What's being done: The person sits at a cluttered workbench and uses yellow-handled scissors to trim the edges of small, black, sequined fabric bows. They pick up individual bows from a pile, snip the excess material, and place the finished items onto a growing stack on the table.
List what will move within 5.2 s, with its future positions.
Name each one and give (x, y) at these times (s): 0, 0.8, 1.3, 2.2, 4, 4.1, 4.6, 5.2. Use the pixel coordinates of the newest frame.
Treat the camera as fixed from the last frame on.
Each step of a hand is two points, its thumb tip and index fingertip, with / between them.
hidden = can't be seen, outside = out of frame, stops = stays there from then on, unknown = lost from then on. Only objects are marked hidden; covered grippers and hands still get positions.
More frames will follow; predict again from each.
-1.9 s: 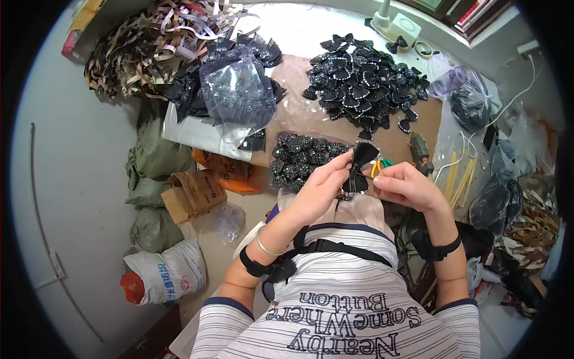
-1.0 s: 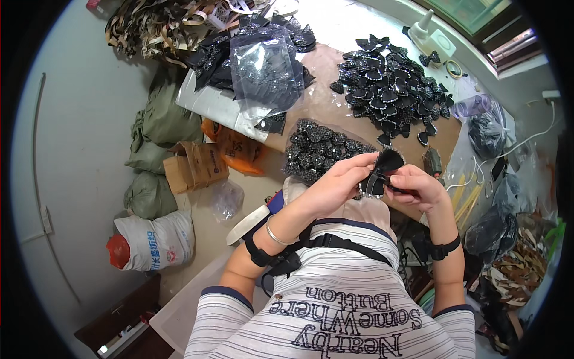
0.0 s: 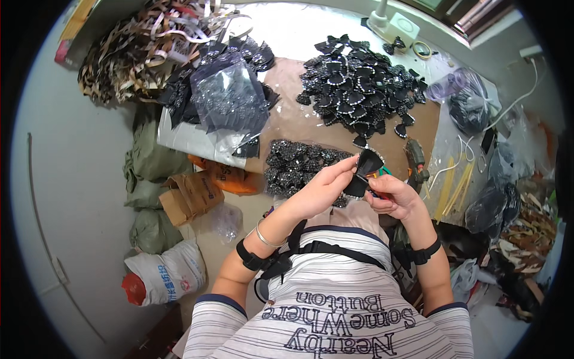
red and blue thread snips: (377, 191) (400, 184) (385, 193) (357, 174) (374, 173) (374, 175) (371, 178) (361, 183)
black sequined bow: hidden hidden (301, 151) (341, 180) (346, 167) (346, 168) (350, 176) (342, 169)
left hand: (352, 173)/(365, 158) (351, 101)/(342, 100) (308, 160)/(303, 152) (336, 186)/(345, 169) (338, 170)/(347, 153) (337, 171)/(348, 155) (340, 180)/(352, 163) (332, 174)/(348, 156)
right hand: (372, 180)/(371, 200) (405, 171)/(394, 191) (384, 179)/(374, 193) (353, 177)/(354, 161) (367, 177)/(376, 174) (367, 180)/(375, 175) (362, 183)/(367, 179) (364, 188)/(367, 193)

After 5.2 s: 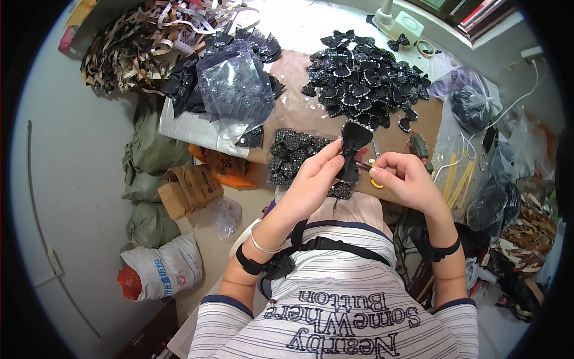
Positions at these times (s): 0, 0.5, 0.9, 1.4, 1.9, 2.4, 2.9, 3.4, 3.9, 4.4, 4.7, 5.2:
red and blue thread snips: (370, 168) (380, 181) (379, 183) (393, 179) (391, 174) (394, 175) (380, 173) (362, 171) (368, 179) (369, 178) (357, 188) (363, 185)
black sequined bow: (352, 152) (360, 163) (360, 167) (380, 162) (374, 149) hidden hidden hidden hidden hidden hidden hidden
black sequined bow: hidden hidden hidden hidden hidden (290, 139) (290, 151) (335, 167) (338, 176) (341, 180) (335, 172) (342, 173)
left hand: (342, 156)/(357, 139) (347, 171)/(360, 150) (346, 173)/(361, 154) (363, 165)/(373, 150) (364, 146)/(379, 138) (297, 138)/(290, 134) (287, 152)/(289, 147) (324, 165)/(342, 162) (328, 173)/(348, 173) (331, 173)/(354, 178) (326, 165)/(349, 166) (335, 171)/(357, 168)
right hand: (374, 172)/(375, 178) (374, 166)/(371, 186) (372, 168)/(370, 187) (391, 163)/(385, 185) (387, 155)/(382, 173) (398, 162)/(388, 177) (351, 167)/(351, 175) (352, 177)/(362, 169) (355, 185)/(362, 177) (355, 181)/(361, 180) (361, 190)/(366, 197) (364, 180)/(356, 188)

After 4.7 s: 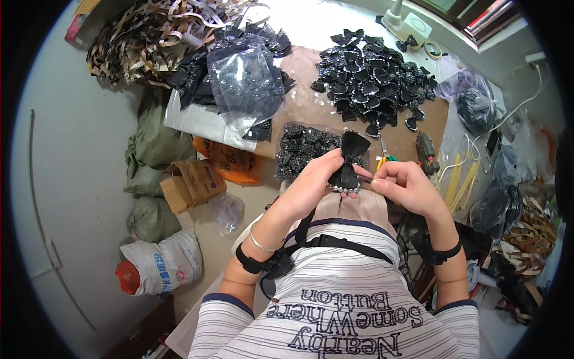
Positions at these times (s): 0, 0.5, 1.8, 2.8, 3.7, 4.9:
red and blue thread snips: (370, 180) (375, 177) (390, 184) (399, 157) (375, 160) (388, 160)
black sequined bow: (349, 162) (356, 164) (371, 166) hidden hidden hidden
black sequined bow: hidden hidden hidden hidden (342, 146) (363, 160)
left hand: (340, 155)/(362, 158) (349, 162)/(370, 160) (362, 161)/(383, 159) (296, 118)/(291, 118) (332, 142)/(348, 140) (354, 151)/(371, 155)
right hand: (374, 182)/(379, 189) (377, 172)/(368, 180) (382, 170)/(381, 189) (400, 158)/(396, 166) (363, 160)/(372, 158) (376, 167)/(386, 157)

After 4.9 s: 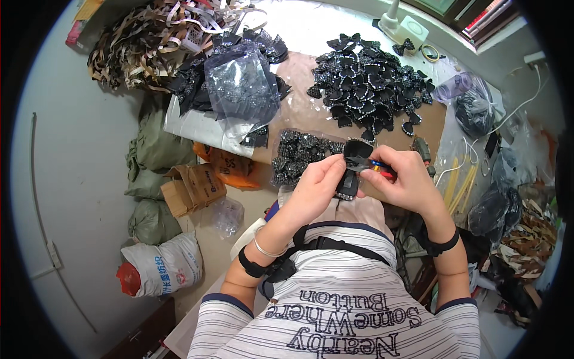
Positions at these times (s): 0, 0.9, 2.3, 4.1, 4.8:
red and blue thread snips: (378, 168) (378, 179) (366, 182) (400, 174) hidden
left hand: (344, 160)/(361, 163) (338, 160)/(357, 155) (342, 171)/(357, 162) (332, 109)/(325, 111) (306, 147)/(316, 145)
right hand: (366, 175)/(376, 165) (369, 181)/(375, 184) (369, 181)/(374, 200) (403, 160)/(394, 181) (351, 169)/(354, 177)

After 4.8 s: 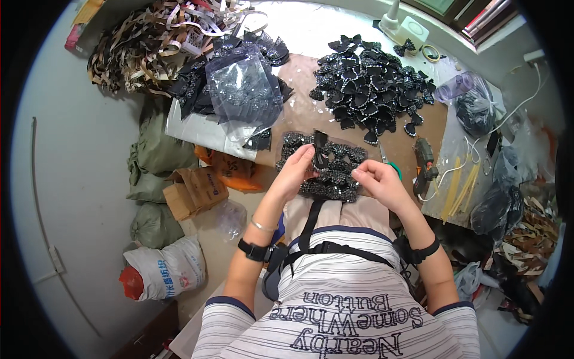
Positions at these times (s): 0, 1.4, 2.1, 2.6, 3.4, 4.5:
red and blue thread snips: hidden (387, 183) hidden hidden (379, 196) (414, 167)
black sequined bow: (319, 151) (352, 181) (352, 176) (353, 175) (358, 181) hidden
left hand: (309, 151)/(319, 148) (339, 175)/(360, 184) (338, 172)/(354, 180) (343, 177)/(352, 166) (341, 174)/(359, 179) (333, 102)/(327, 104)
right hand: (355, 172)/(358, 180) (364, 183)/(371, 185) (372, 187)/(379, 206) (371, 187)/(378, 206) (372, 179)/(373, 204) (418, 154)/(408, 171)

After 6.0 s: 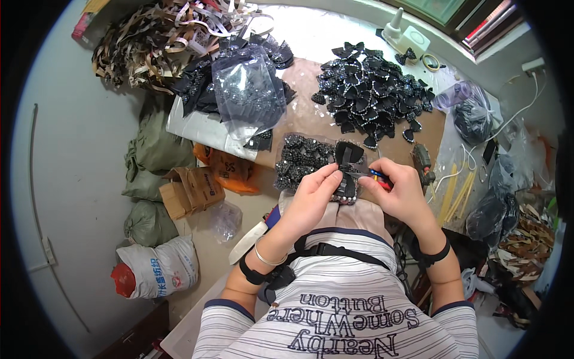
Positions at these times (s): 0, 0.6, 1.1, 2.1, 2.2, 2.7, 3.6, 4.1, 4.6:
red and blue thread snips: (377, 177) (382, 182) (371, 179) (377, 193) (377, 194) (383, 185) (374, 177) (369, 172) (373, 175)
black sequined bow: (347, 170) (359, 180) (352, 170) (357, 177) (360, 181) (370, 170) hidden hidden hidden
black sequined bow: hidden hidden hidden hidden hidden hidden (309, 143) (342, 168) (349, 174)
left hand: (339, 173)/(349, 171) (352, 186)/(359, 180) (346, 183)/(351, 171) (342, 191)/(348, 176) (343, 193)/(352, 182) (354, 178)/(362, 168) (306, 146)/(309, 143) (335, 165)/(348, 159) (340, 166)/(358, 168)
right hand: (362, 182)/(373, 174) (369, 188)/(378, 181) (374, 181)/(377, 195) (372, 179)/(374, 202) (372, 181)/(376, 203) (383, 170)/(381, 196) (380, 174)/(375, 188) (358, 176)/(368, 175) (364, 181)/(371, 178)

